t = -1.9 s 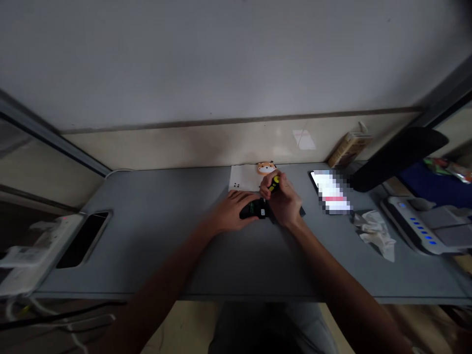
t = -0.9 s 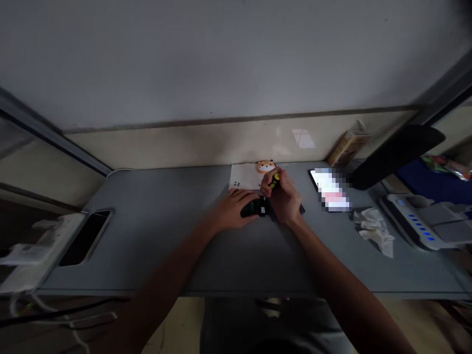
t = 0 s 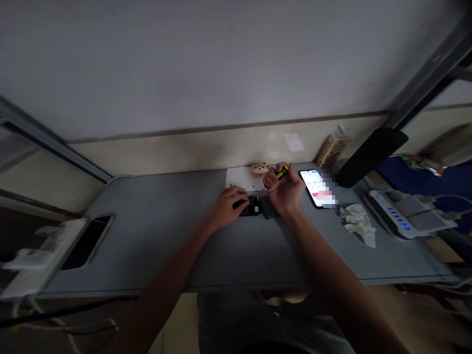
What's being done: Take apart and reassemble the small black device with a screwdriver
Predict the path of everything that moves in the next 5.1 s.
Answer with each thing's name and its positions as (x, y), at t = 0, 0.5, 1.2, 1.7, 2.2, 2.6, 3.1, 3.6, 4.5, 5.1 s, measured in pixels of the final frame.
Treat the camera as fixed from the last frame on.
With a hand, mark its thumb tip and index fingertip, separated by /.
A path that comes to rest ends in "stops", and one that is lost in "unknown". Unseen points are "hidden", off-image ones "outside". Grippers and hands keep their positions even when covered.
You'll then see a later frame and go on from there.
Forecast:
black and yellow screwdriver: (280, 175) (295, 174) (296, 170) (297, 171) (283, 174) (272, 180) (268, 182) (326, 174) (364, 182) (281, 195)
green circuit board: (252, 206) (249, 205) (250, 204) (266, 222) (274, 235) (266, 231) stops
left hand: (247, 201)/(249, 203) (249, 185)/(250, 185) (252, 211)/(252, 193) (271, 232)/(271, 210) (276, 249)/(278, 226) (241, 197)/(245, 196) (229, 195)/(235, 197) (228, 194)/(233, 195) (228, 193)/(233, 195) (229, 196)/(231, 189)
right hand: (298, 154)/(280, 173) (306, 158)/(298, 169) (315, 150)/(301, 167) (313, 156)/(296, 169) (285, 162)/(277, 175) (260, 177)/(256, 180) (260, 179)/(257, 177) (322, 165)/(313, 166) (358, 177)/(352, 177) (271, 201)/(271, 195)

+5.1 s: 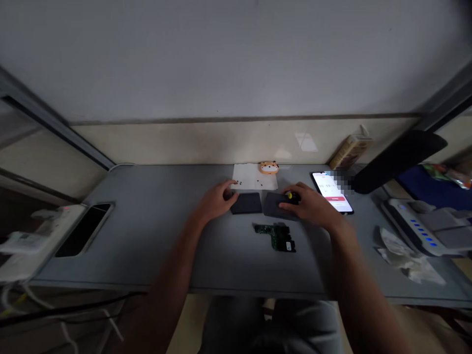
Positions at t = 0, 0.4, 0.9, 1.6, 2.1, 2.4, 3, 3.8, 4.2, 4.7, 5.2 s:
black and yellow screwdriver: (293, 197) (288, 195) (283, 192) (292, 189) (282, 191) (282, 192) (282, 192) (282, 190) (282, 191) (282, 239) (266, 188)
green circuit board: (279, 236) (279, 236) (279, 236) (279, 236) (279, 236) (279, 236) (279, 236) (279, 236) (279, 236) (268, 234) (254, 188)
left hand: (236, 194)/(238, 186) (260, 208)/(262, 205) (273, 222)/(274, 219) (225, 182)/(227, 185) (230, 185)/(231, 188) (234, 189)/(237, 189) (236, 193)/(240, 192) (234, 194)/(239, 192) (227, 187)/(233, 187) (221, 189)/(223, 186) (224, 192)/(226, 194)
right hand: (281, 202)/(281, 195) (279, 196)/(275, 194) (278, 191)/(273, 190) (283, 188)/(281, 189) (275, 190)/(271, 191) (275, 190)/(271, 191) (276, 190)/(271, 190) (278, 190)/(272, 189) (278, 191)/(272, 189) (272, 246)/(268, 231) (254, 198)/(255, 192)

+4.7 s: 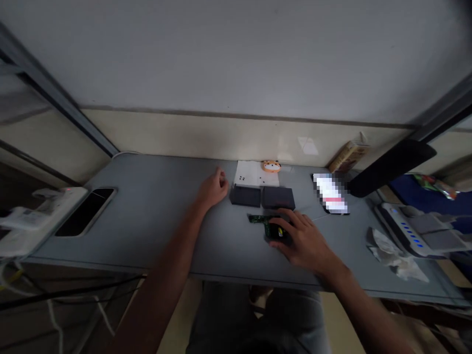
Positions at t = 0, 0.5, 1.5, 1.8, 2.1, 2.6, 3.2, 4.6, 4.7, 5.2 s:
black and yellow screwdriver: (282, 233) (270, 184) (261, 201) (290, 182) (300, 178) (288, 175) (290, 179) (284, 182) stops
green circuit board: (270, 226) (259, 183) (250, 197) (254, 192) (255, 195) stops
left hand: (225, 183)/(227, 180) (228, 186)/(230, 189) (231, 192)/(234, 192) (235, 186)/(239, 181) (256, 209)/(261, 190) (255, 207)/(259, 189) stops
right hand: (272, 239)/(269, 224) (257, 193)/(259, 187) (249, 209)/(250, 199) (276, 175)/(272, 180) (324, 162)/(300, 173) (295, 161)/(287, 175) (306, 161)/(292, 176) (294, 163)/(283, 181) (293, 163)/(283, 181) (289, 164)/(281, 181)

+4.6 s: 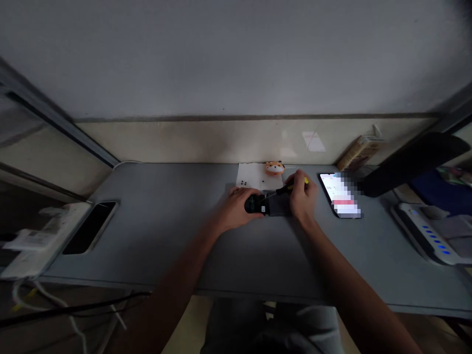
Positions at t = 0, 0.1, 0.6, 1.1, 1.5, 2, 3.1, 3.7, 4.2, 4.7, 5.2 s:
black and yellow screwdriver: (288, 188) (288, 187) (287, 190) (285, 190) (285, 192) (288, 191) (294, 188) (294, 188) (286, 190) (280, 186) (272, 179)
left hand: (260, 215)/(260, 196) (260, 215)/(260, 196) (260, 215)/(260, 196) (261, 215)/(260, 196) (261, 216)/(260, 197) (262, 212)/(261, 200) (260, 203)/(259, 202) (258, 204)/(261, 195) (259, 212)/(260, 192) stops
right hand: (299, 167)/(287, 186) (298, 168)/(287, 187) (294, 170)/(285, 187) (289, 173)/(282, 190) (289, 174)/(282, 190) (297, 171)/(286, 188) (308, 169)/(292, 185) (307, 168)/(291, 186) (291, 172)/(283, 189) (280, 167)/(279, 184) (263, 163)/(268, 178)

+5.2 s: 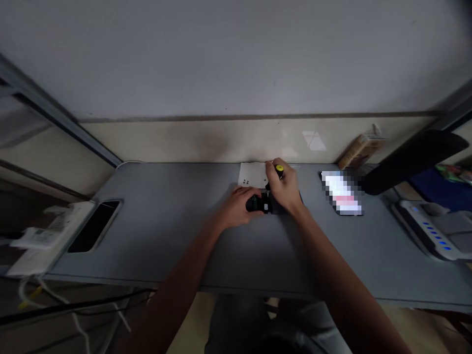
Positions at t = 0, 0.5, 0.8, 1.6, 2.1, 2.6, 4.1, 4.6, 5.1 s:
black and yellow screwdriver: (274, 177) (280, 175) (286, 173) (288, 179) (288, 178) (288, 178) (295, 177) (291, 178) (297, 166)
left hand: (261, 213)/(262, 200) (264, 211)/(263, 204) (264, 211)/(264, 203) (264, 210)/(264, 203) (263, 210)/(264, 203) (263, 209)/(263, 203) (262, 210)/(263, 203) (263, 210)/(264, 203) (262, 203)/(264, 201)
right hand: (265, 161)/(270, 176) (285, 157)/(281, 169) (296, 153)/(282, 166) (287, 160)/(288, 172) (284, 165)/(287, 173) (288, 161)/(287, 172) (290, 158)/(291, 173) (282, 160)/(285, 171) (293, 157)/(294, 163)

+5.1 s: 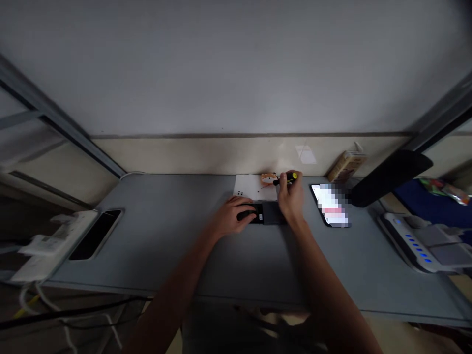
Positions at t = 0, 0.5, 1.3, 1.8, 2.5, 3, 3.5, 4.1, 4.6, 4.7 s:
black and yellow screwdriver: (285, 180) (280, 181) (266, 186) (269, 185) (264, 191) (262, 192) stops
left hand: (254, 214)/(256, 212) (240, 197)/(243, 195) (242, 198)/(243, 198) (241, 197)/(242, 196) (235, 200)/(240, 205) (236, 202)/(241, 207) stops
right hand: (281, 172)/(283, 177) (279, 173)/(280, 178) (270, 179)/(269, 179) (279, 173)/(275, 180) (264, 181)/(265, 182) (263, 181)/(264, 183) (256, 183)/(260, 185) (254, 180)/(259, 184) (261, 179)/(263, 183) (260, 179)/(262, 183)

